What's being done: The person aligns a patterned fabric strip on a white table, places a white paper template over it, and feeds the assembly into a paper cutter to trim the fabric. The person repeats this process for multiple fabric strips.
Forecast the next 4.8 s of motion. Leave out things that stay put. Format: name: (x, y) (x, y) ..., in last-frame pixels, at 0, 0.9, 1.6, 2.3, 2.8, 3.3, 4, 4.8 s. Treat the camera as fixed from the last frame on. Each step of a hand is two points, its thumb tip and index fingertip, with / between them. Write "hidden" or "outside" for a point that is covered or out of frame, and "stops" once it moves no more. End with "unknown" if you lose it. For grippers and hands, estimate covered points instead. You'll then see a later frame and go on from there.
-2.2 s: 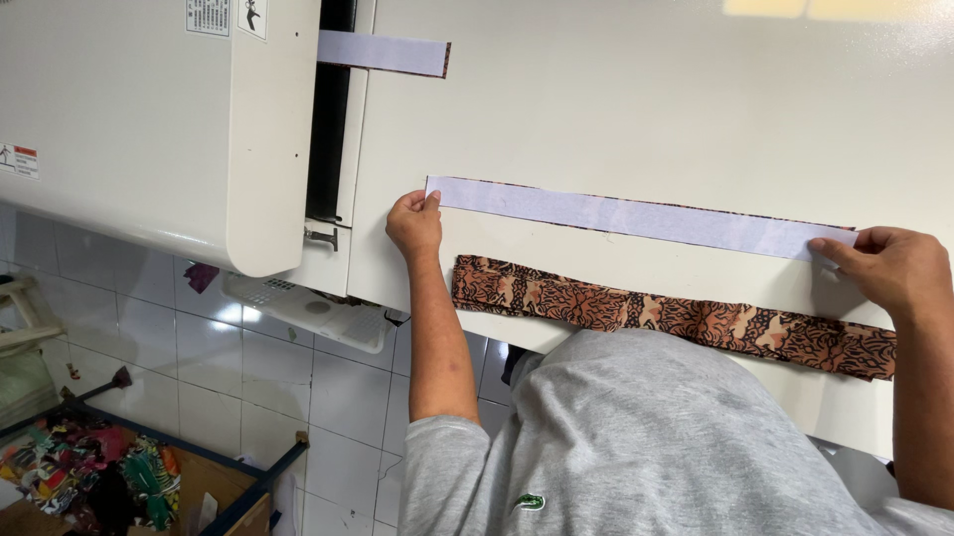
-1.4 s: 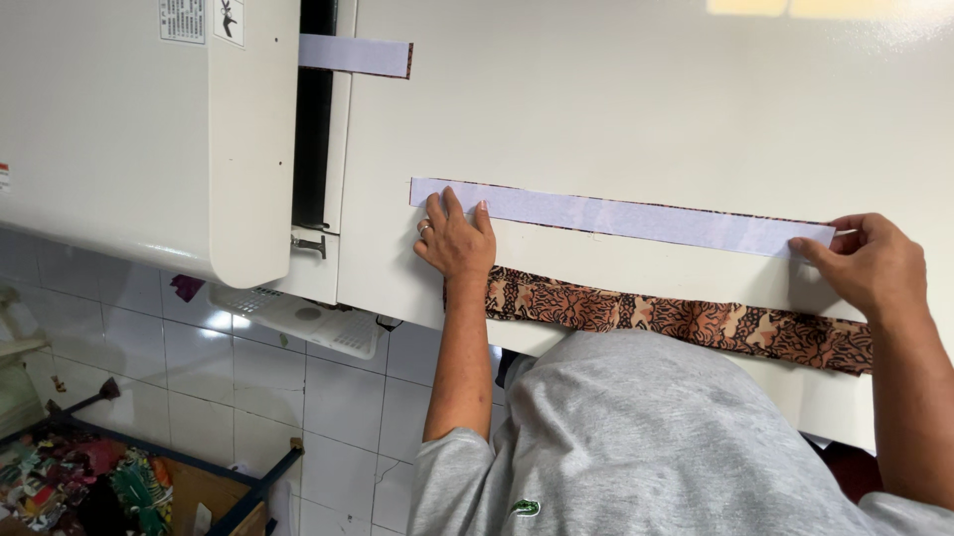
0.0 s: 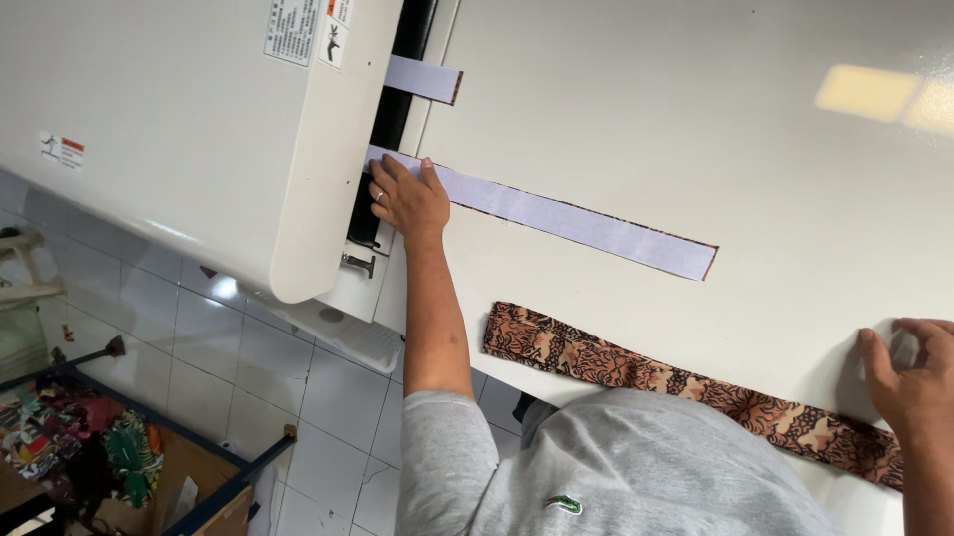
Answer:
white paper strip on patterned fabric: (540, 213) (540, 242) (506, 228) (512, 222) (508, 222) (480, 246) stops
patterned fabric strip: hidden hidden hidden hidden hidden hidden (728, 452) (724, 352)
left hand: (429, 163)/(385, 158) (565, 296)/(543, 275) (568, 278)/(568, 265) (562, 236)/(561, 242) (565, 298)/(553, 285) (506, 344)/(487, 335) (503, 369)/(501, 358) (503, 265)/(497, 249)
right hand: (868, 338)/(902, 342) (650, 280)/(668, 252) (621, 251)/(632, 241) (615, 255)/(624, 239) (621, 247)/(647, 229) (811, 316)/(837, 315) (789, 372)/(805, 358) (897, 419)/(904, 423)

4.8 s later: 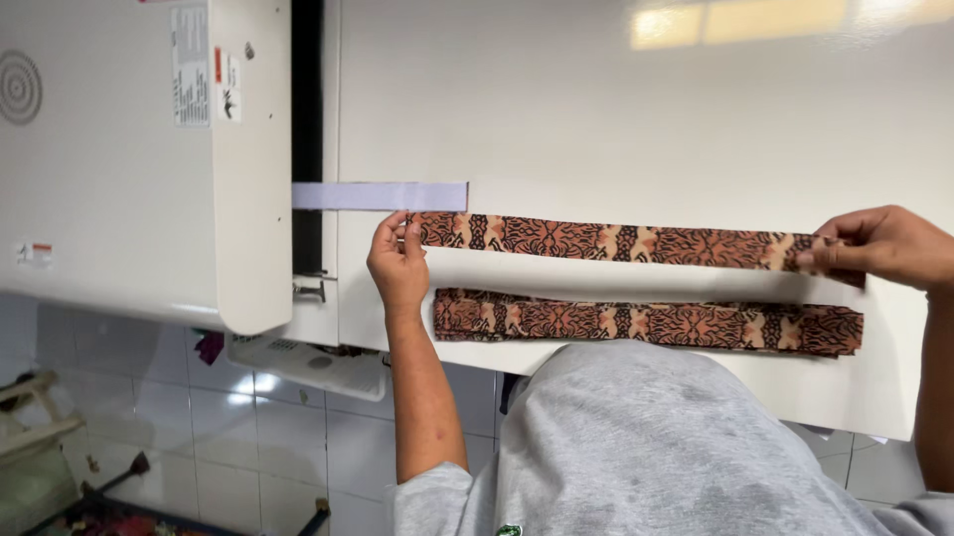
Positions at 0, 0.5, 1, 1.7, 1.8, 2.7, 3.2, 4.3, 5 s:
stack of patterned fabric strips: (647, 323) (647, 323) (647, 323) (647, 323) (647, 323) (633, 323) (522, 179) (603, 320) (602, 324)
patterned fabric strip: (626, 243) (654, 212) (653, 205) (634, 319) (631, 323) hidden hidden hidden hidden
left hand: (417, 225)/(409, 215) (526, 234)/(482, 204) (497, 229)/(461, 211) (440, 312)/(425, 303) (445, 321)/(430, 312) (664, 354)/(643, 276) (613, 319)/(623, 252) (428, 311)/(409, 305) (553, 304)/(536, 290)
right hand: (801, 257)/(811, 261) (779, 243)/(827, 199) (817, 227)/(865, 208) (814, 333)/(847, 310) (802, 342)/(836, 322) (773, 362)/(784, 334) (561, 343)/(565, 280) (737, 335)/(752, 316) (737, 339)/(737, 327)

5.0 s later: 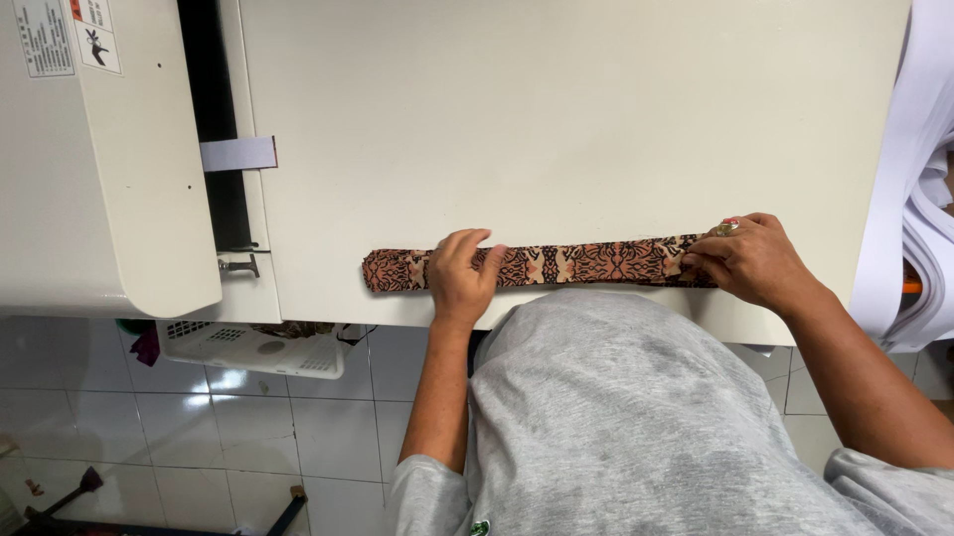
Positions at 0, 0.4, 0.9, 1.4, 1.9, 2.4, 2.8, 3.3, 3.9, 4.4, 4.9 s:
stack of patterned fabric strips: (559, 264) (570, 266) (589, 250) stops
patterned fabric strip: hidden (589, 252) (581, 158) (569, 118) (568, 126) (599, 106) stops
white paper strip: hidden hidden hidden hidden hidden hidden hidden hidden (518, 193) (548, 192) (587, 137)
left hand: (505, 247)/(488, 235) (569, 296)/(565, 259) (398, 196)/(383, 190) (467, 185)/(415, 149) (428, 179)/(372, 159) (403, 186)/(347, 178) (401, 220)/(350, 206) (409, 229)/(360, 214) (578, 259)/(598, 193) (373, 200)/(374, 196) (374, 162)/(376, 163)
right hand: (694, 266)/(695, 254) (704, 277)/(705, 264) (711, 174)/(720, 159) (600, 191)/(616, 131) (663, 180)/(704, 122) outside (862, 168)/(902, 170) (897, 156)/(912, 153) (627, 228)/(604, 214) (740, 183)/(732, 186) (789, 114)/(785, 118)

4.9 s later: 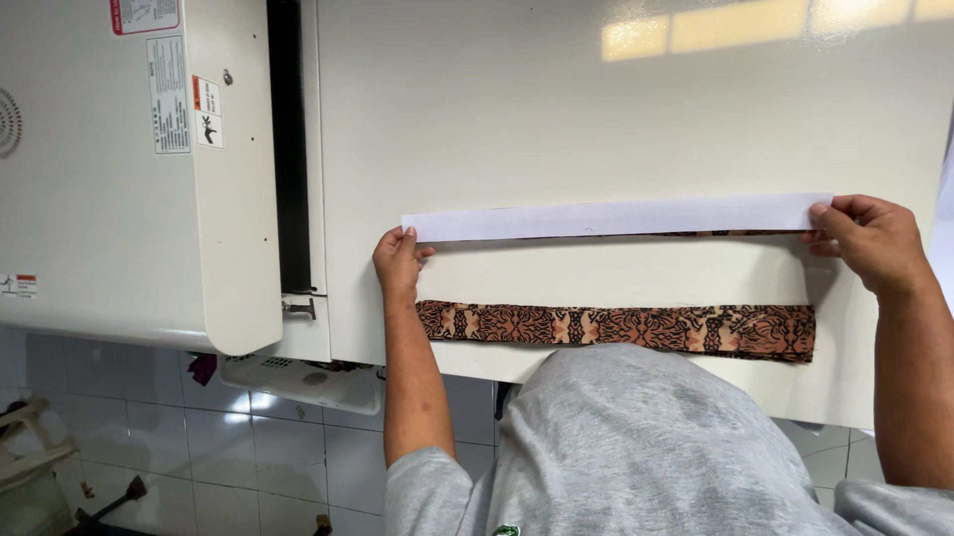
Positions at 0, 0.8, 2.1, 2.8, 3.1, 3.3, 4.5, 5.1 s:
patterned fabric strip: (656, 234) (656, 234) (606, 178) (535, 177) (455, 170) (423, 163) (352, 158) (336, 159)
white paper strip: (614, 219) (617, 218) (585, 214) (566, 208) (504, 197) (473, 192) (408, 189) (411, 187)
left hand: (412, 229)/(413, 229) (420, 224)/(412, 234) (422, 225)/(417, 234) (459, 224)/(426, 213) (408, 201)/(374, 195) (375, 191)/(340, 188) (417, 220)/(410, 220) (390, 192)/(399, 194)
right hand: (816, 211)/(813, 213) (810, 213)/(815, 217) (733, 206)/(742, 197) (657, 227)/(664, 213) (668, 223)/(678, 213) (668, 220)/(679, 211) (508, 192)/(522, 165) (491, 193)/(495, 175)

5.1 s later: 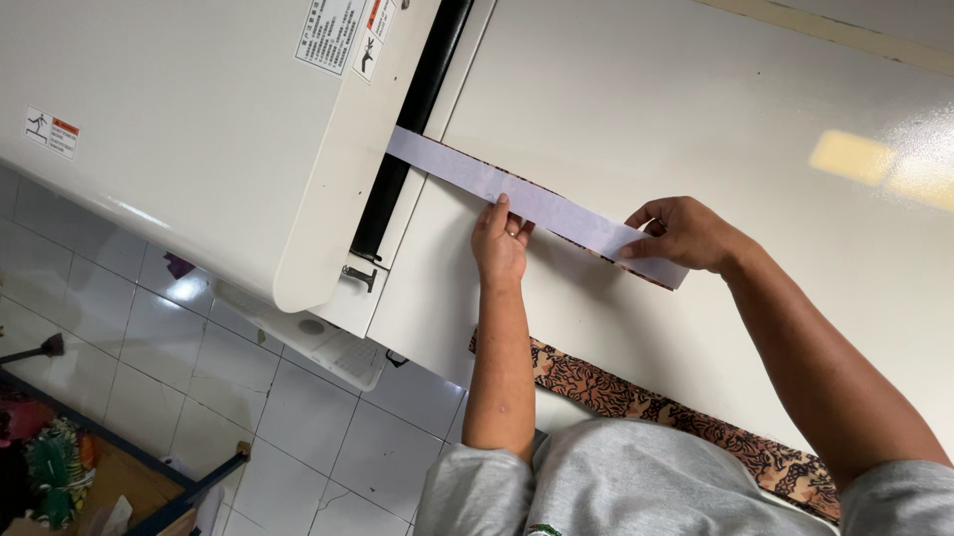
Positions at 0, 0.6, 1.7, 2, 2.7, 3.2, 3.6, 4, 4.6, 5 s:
patterned fabric strip: (544, 192) (553, 234) (552, 230) (550, 227) hidden hidden hidden hidden hidden hidden
white paper strip: (534, 204) (537, 200) (544, 192) (544, 186) (533, 182) (529, 178) (524, 180) (485, 218) stops
left hand: (506, 197)/(510, 199) (495, 192)/(496, 193) (508, 192)/(462, 192) (517, 197)/(484, 195) (518, 202)/(489, 190) (535, 211)/(512, 192) (549, 235)/(521, 211) (516, 322)/(475, 305) (490, 341)/(478, 338) (482, 349)/(474, 339)
right hand: (626, 256)/(631, 234) (634, 251)/(641, 247) (621, 239)/(630, 227) (615, 238)/(626, 221) (605, 232)/(611, 219) (600, 231)/(611, 209) (573, 272)/(578, 223) (636, 299)/(650, 251) (669, 323)/(686, 285) (666, 326)/(683, 288)

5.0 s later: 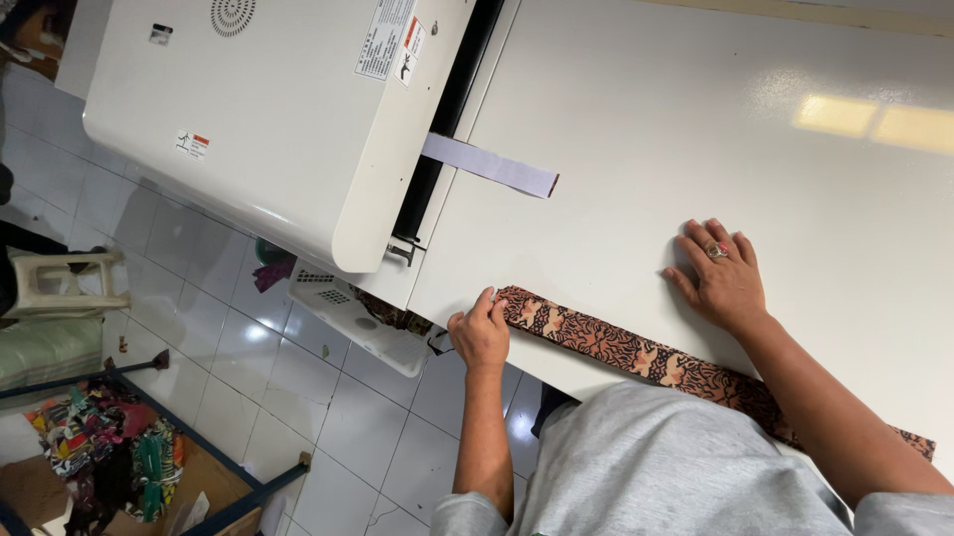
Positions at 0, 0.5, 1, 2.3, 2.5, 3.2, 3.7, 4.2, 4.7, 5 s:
patterned fabric strip: hidden (693, 386) (671, 343) (698, 279) stops
white paper strip: hidden hidden hidden hidden hidden (797, 300) (676, 331) (690, 295) stops
left hand: (500, 302)/(492, 294) (539, 314)/(538, 298) (495, 267)/(483, 254) (523, 286)/(493, 260) (522, 294)/(494, 270) (698, 398)/(713, 343) (517, 265)/(518, 263) (506, 226)/(505, 227) (516, 233)/(505, 234) (517, 236)/(504, 237)
right hand: (668, 272)/(681, 238) (585, 343)/(582, 295) (748, 387)/(781, 397) outside outside (844, 377)/(833, 347) (805, 392)/(816, 393) (845, 351)/(860, 351) (845, 340)/(868, 337) (846, 343)/(869, 339)

